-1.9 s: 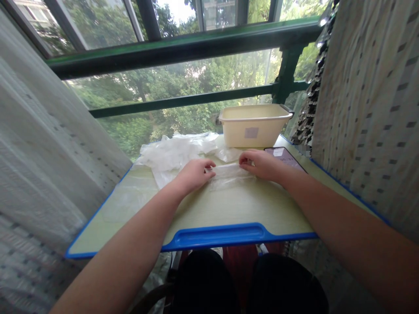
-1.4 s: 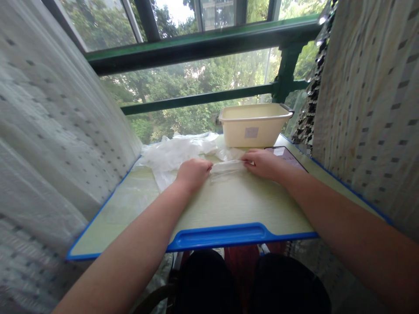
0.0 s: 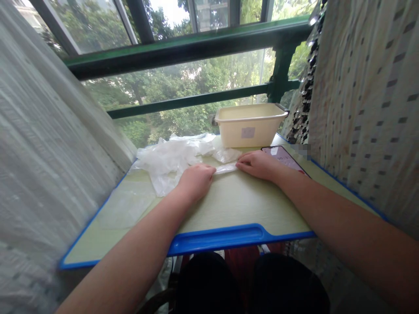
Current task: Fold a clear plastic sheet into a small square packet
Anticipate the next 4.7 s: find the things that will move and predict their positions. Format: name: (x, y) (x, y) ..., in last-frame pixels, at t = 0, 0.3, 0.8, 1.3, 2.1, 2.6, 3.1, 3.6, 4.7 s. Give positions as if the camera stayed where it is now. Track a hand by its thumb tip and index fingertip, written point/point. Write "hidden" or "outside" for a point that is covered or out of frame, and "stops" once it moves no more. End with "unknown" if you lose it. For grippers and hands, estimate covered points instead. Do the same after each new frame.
clear plastic sheet: (225, 169) (226, 169) (225, 170) (226, 170) (230, 169) (227, 172) (230, 170) (235, 169) (220, 179)
left hand: (210, 177)/(214, 175) (220, 168)/(213, 169) (217, 170)/(217, 170) (214, 170)/(209, 173) (214, 170)/(211, 172) (219, 173)/(216, 174) (231, 187)/(230, 163) (231, 175)/(235, 165) (226, 198)/(213, 176)
right hand: (237, 165)/(238, 167) (236, 168)/(236, 165) (232, 171)/(230, 163) (240, 170)/(240, 171) (248, 170)/(246, 168) (235, 176)/(234, 173) (231, 177)/(231, 175) (233, 170)/(235, 172) (222, 183)/(223, 167)

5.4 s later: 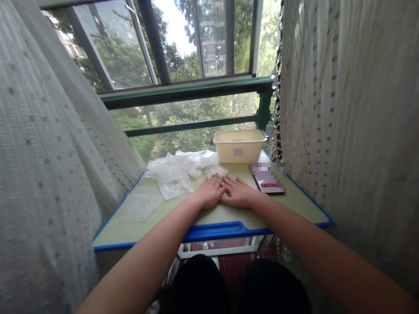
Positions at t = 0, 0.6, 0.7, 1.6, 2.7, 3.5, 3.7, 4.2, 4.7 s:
clear plastic sheet: (222, 189) (224, 188) (225, 188) (223, 191) (222, 179) (212, 182) (212, 187) (213, 192) (213, 192)
left hand: (225, 187)/(219, 177) (218, 191)/(214, 180) (218, 191)/(214, 180) (216, 191)/(215, 188) (218, 179)/(217, 180) (209, 168)/(209, 168) (208, 168)/(208, 170) (210, 172)/(209, 172) (208, 172)/(210, 170)
right hand: (220, 200)/(220, 179) (226, 196)/(235, 181) (226, 195)/(238, 180) (234, 191)/(236, 183) (245, 176)/(247, 172) (213, 173)/(212, 171) (212, 171)/(212, 174) (212, 173)/(212, 173) (214, 173)/(213, 170)

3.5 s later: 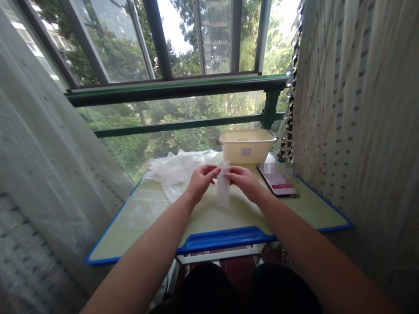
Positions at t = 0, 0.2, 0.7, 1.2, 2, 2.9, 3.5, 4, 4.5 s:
clear plastic sheet: (223, 185) (223, 190) (225, 195) (224, 195) (229, 195) (229, 195) (228, 198) (229, 184) (223, 173)
left hand: (220, 170)/(218, 169) (219, 170)/(217, 172) (221, 174)/(218, 174) (219, 174)/(219, 172) (224, 178)/(222, 180) (225, 180)/(223, 180) (224, 181)/(222, 184) (230, 196)/(228, 196) (228, 191)/(225, 191)
right hand: (225, 175)/(222, 173) (223, 174)/(221, 176) (223, 175)/(222, 175) (226, 175)/(222, 172) (229, 175)/(224, 174) (228, 176)/(225, 176) (226, 181)/(223, 179) (232, 169)/(230, 168) (231, 166)/(228, 166)

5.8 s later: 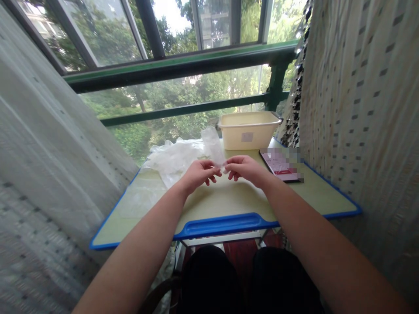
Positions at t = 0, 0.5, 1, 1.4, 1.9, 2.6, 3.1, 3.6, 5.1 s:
clear plastic sheet: (214, 148) (219, 156) (223, 166) (237, 190) (239, 198) (243, 199) (240, 200) stops
left hand: (222, 170)/(221, 170) (221, 164)/(213, 154) (223, 174)/(222, 168) (236, 208)/(238, 198) (239, 214)/(239, 213) (238, 214)/(237, 214) (236, 216)/(243, 213) (241, 220)/(240, 215) (240, 218)/(237, 217)
right hand: (226, 169)/(224, 166) (229, 165)/(223, 163) (228, 171)/(227, 170) (246, 204)/(243, 204) (251, 212)/(252, 215) (248, 215)/(244, 212) (248, 213)/(247, 205) (250, 210)/(248, 207) (236, 189)/(235, 187)

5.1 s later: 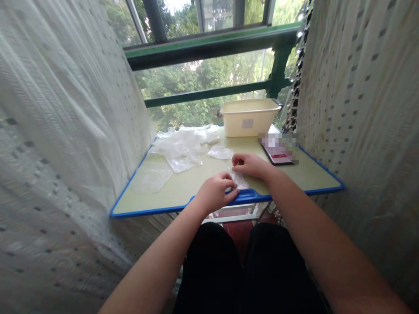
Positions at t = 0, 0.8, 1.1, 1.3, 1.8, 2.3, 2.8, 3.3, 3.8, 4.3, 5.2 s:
left hand: (238, 191)/(236, 191) (237, 187)/(235, 188) (237, 186)/(235, 187) (235, 187)/(235, 187) (237, 187)/(236, 187) (236, 186)/(235, 187) (236, 186)/(235, 185) (236, 187)/(236, 181) (237, 186)/(235, 185) (236, 185)/(234, 186) (237, 185)/(236, 180)
right hand: (235, 169)/(235, 168) (234, 170)/(232, 171) (236, 180)/(233, 180) (240, 182)/(237, 182) (235, 158)/(238, 162) (231, 159)/(230, 161) (234, 169)/(232, 170) (234, 172)/(229, 167) (237, 167)/(234, 165) (235, 167)/(234, 169) (239, 172)/(231, 166)

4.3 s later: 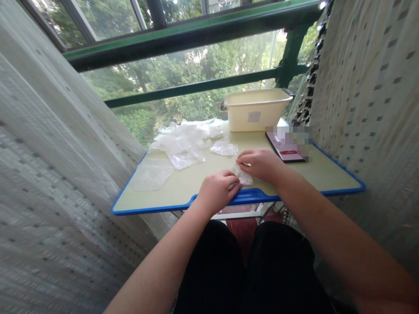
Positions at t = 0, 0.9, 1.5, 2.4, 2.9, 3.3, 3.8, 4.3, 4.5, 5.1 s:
clear plastic sheet: (244, 175) (244, 177) (246, 177) (243, 172) (238, 173) (237, 174) (238, 176) (245, 158) (243, 153) (225, 148)
left hand: (241, 185)/(238, 185) (241, 185)/(240, 179) (242, 185)/(244, 180) (237, 179)/(238, 178) (237, 177)/(236, 176) (232, 178)/(234, 179) (232, 179)/(234, 177) (248, 163)/(240, 168) (244, 156)/(240, 162) (226, 146)/(226, 151)
right hand: (239, 164)/(239, 166) (244, 170)/(235, 163) (246, 171)/(243, 169) (243, 170)/(242, 172) (244, 178)/(241, 179) (243, 178)/(240, 178) (241, 179)/(241, 177) (245, 161)/(245, 161) (243, 158)/(242, 161) (229, 152)/(226, 151)

